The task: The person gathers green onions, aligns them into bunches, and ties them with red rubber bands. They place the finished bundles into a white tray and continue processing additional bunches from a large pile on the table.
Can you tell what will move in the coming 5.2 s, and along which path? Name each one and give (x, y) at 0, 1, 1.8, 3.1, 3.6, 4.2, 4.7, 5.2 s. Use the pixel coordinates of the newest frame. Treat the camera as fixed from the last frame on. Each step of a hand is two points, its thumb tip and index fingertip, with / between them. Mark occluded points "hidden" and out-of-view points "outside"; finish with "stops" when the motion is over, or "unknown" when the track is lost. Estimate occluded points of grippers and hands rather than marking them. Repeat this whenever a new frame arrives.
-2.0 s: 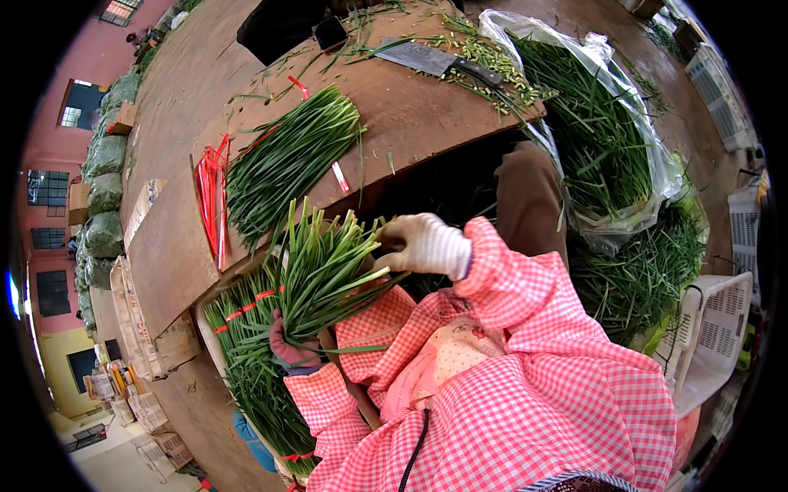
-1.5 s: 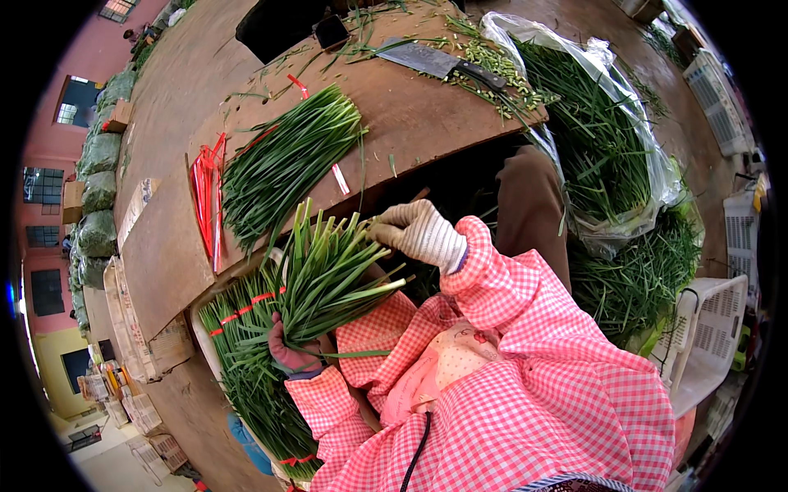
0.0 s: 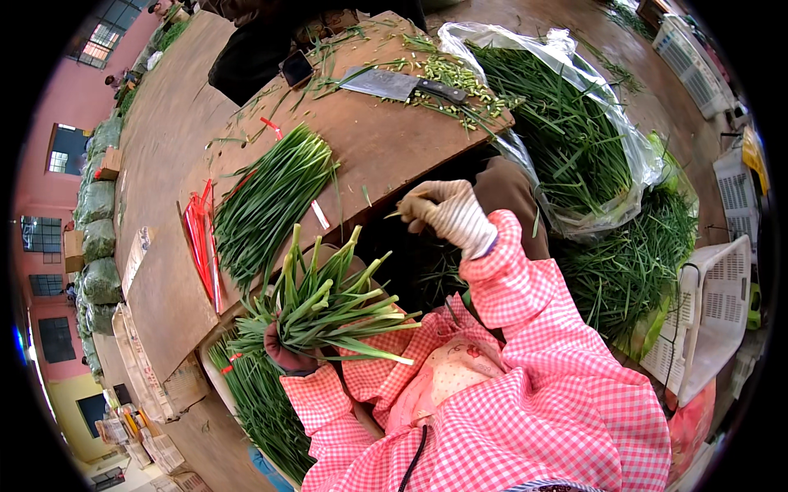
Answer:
loose bunch of green onions: (320, 307) (323, 311) (326, 313) (328, 332) (327, 314) (296, 304) (298, 303) (301, 299)
left hand: (276, 330)/(276, 323) (278, 332)/(278, 326) (269, 353)/(266, 337) (271, 358)/(268, 341) (267, 349)/(268, 335) (257, 355)/(260, 338) (261, 354)/(266, 337) (263, 357)/(265, 339)
right hand: (400, 209)/(396, 213) (379, 236)/(390, 221) (407, 208)/(411, 206) (385, 239)/(378, 231) (387, 222)/(385, 222) (449, 251)/(443, 237) (355, 296)/(353, 288) (453, 244)/(452, 236)

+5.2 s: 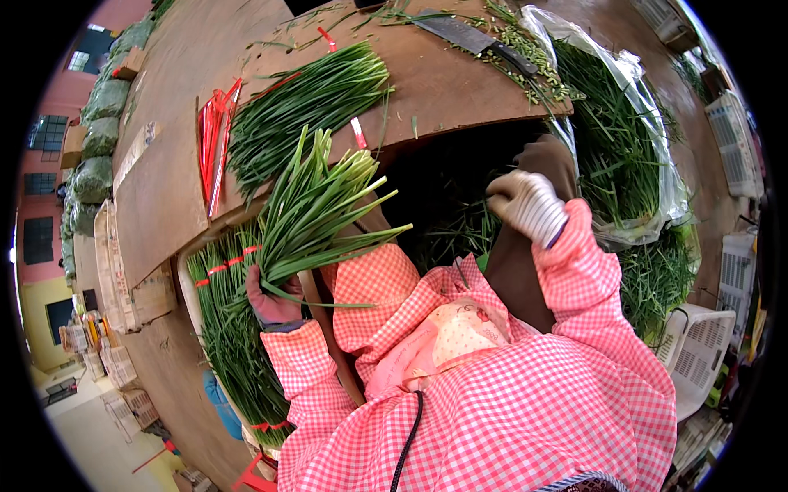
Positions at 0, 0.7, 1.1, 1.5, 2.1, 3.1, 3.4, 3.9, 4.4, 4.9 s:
left hand: (250, 274)/(257, 254) (254, 270)/(260, 251) (255, 265)/(264, 250) (258, 266)/(266, 249) (272, 265)/(267, 247) (268, 265)/(270, 249) (255, 265)/(264, 247) stops
right hand: (489, 202)/(488, 195) (493, 220)/(501, 214) (417, 198)/(419, 189) (373, 192)/(372, 188) (473, 182)/(483, 182) (483, 167)/(488, 153) (433, 196)/(438, 197) (457, 208)/(465, 190) (480, 167)/(481, 165) (379, 192)/(384, 188)

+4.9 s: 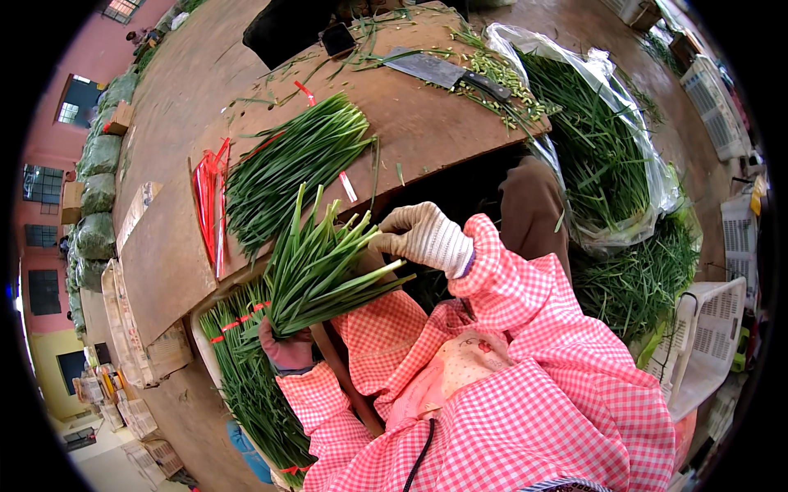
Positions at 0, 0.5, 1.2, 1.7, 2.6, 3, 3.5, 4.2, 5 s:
loose bunch of green onions: (315, 271) (320, 269) (321, 272) (323, 270) (320, 274) (314, 273) (317, 278) (319, 285) (269, 278)
left hand: (266, 319)/(271, 302) (267, 321)/(274, 302) (265, 320)/(273, 302) (256, 319)/(267, 300) (250, 315)/(257, 299) (244, 315)/(247, 298) (246, 314)/(251, 298) (251, 312)/(255, 299) (236, 276)/(246, 257)
right hand: (374, 244)/(379, 239) (375, 227)/(378, 233) (570, 159)/(579, 165) (402, 250)/(401, 225) (534, 246)/(543, 240) (404, 235)/(406, 220) (350, 232)/(344, 216) (425, 200)/(412, 181) (332, 270)/(295, 178)

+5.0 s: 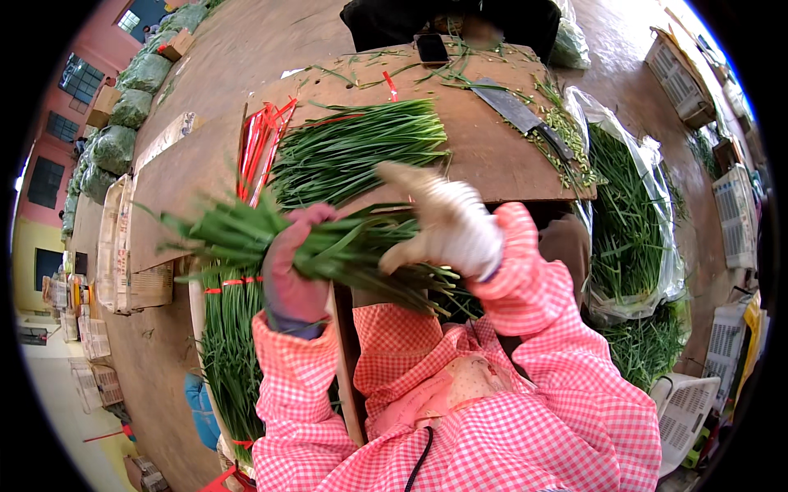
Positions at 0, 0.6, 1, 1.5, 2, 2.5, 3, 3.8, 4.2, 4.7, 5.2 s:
loose bunch of green onions: (332, 248) (527, 176) (465, 182) (468, 184) (470, 194) (471, 196) (477, 198) (473, 189) (476, 196) (473, 192) (474, 199)
left hand: (297, 235)/(314, 219) (433, 207)/(454, 196) (470, 250)/(495, 250) (479, 252)/(492, 255) (464, 243)/(496, 247) (481, 267)/(496, 262) (482, 259)/(497, 260) (494, 269)/(493, 259) (472, 260)/(498, 260) (484, 269)/(493, 263) (478, 275)/(489, 279)
right hand: (389, 261)/(388, 162) (518, 154)/(507, 136) (517, 204)/(512, 196) (490, 238)/(496, 242) (499, 233)/(499, 236) (503, 237)/(499, 242) (506, 246)/(504, 249) (502, 258)/(506, 239) (495, 250)/(490, 252) (510, 198)/(514, 184) (542, 132)/(534, 132)

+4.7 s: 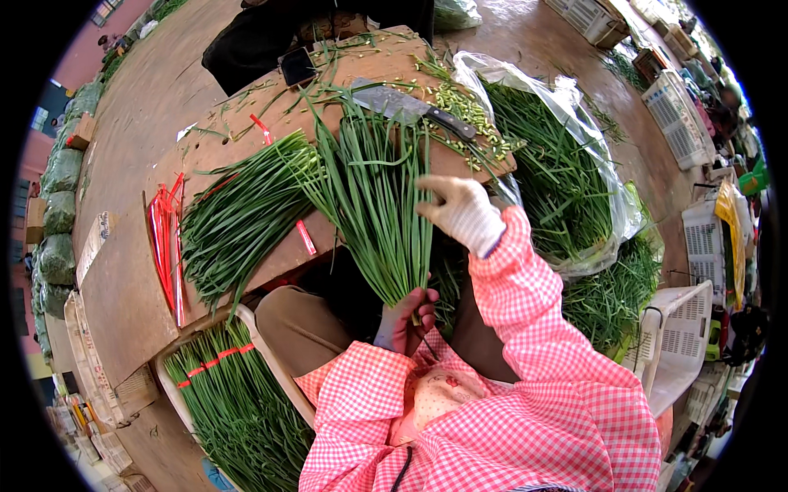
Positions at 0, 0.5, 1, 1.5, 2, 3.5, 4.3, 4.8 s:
loose bunch of green onions: (379, 212) (384, 217) (376, 212) (418, 212) (405, 213) (294, 358) (290, 371) (289, 370)
left hand: (415, 290)/(424, 277) (411, 297)/(425, 294) (413, 294)/(414, 297) (439, 310)/(416, 277) (422, 312)/(422, 306) (324, 451)/(319, 441) (314, 456)/(309, 448) (316, 456)/(311, 448)
right hand: (418, 209)/(420, 190) (434, 121)/(427, 122) (450, 287)/(449, 263) (422, 291)/(422, 284) (435, 258)/(429, 240) (361, 297)/(341, 282) (364, 306)/(346, 297) (369, 267)/(371, 262)

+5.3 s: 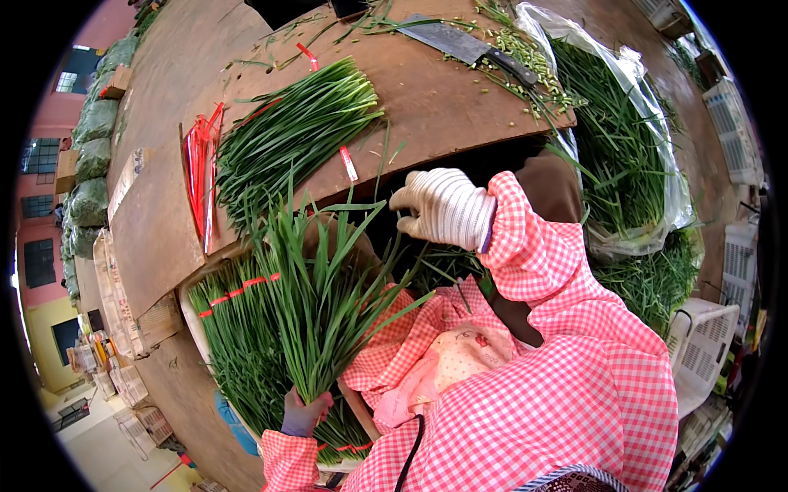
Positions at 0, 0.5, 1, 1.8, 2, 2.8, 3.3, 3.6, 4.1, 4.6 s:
loose bunch of green onions: (314, 305) (314, 304) (316, 302) (318, 304) (318, 300) (318, 304) (317, 301) (316, 298) (293, 279) (320, 295)
left hand: (328, 396)/(322, 388) (328, 395)/(322, 388) (328, 393)/(322, 386) (328, 396)/(322, 389) (328, 394)/(324, 389) (332, 392)/(326, 384) (329, 392)/(323, 384) (330, 394)/(326, 386) (325, 388)/(314, 376) (305, 396)/(282, 373)
right hand: (405, 225)/(398, 206) (399, 237)/(397, 231) (392, 239)/(386, 234) (420, 280)/(413, 280) (466, 243)/(461, 240) (443, 210)/(454, 207) (426, 314)/(427, 297) (451, 255)/(448, 256) (412, 345)/(408, 322) (442, 276)/(451, 270)

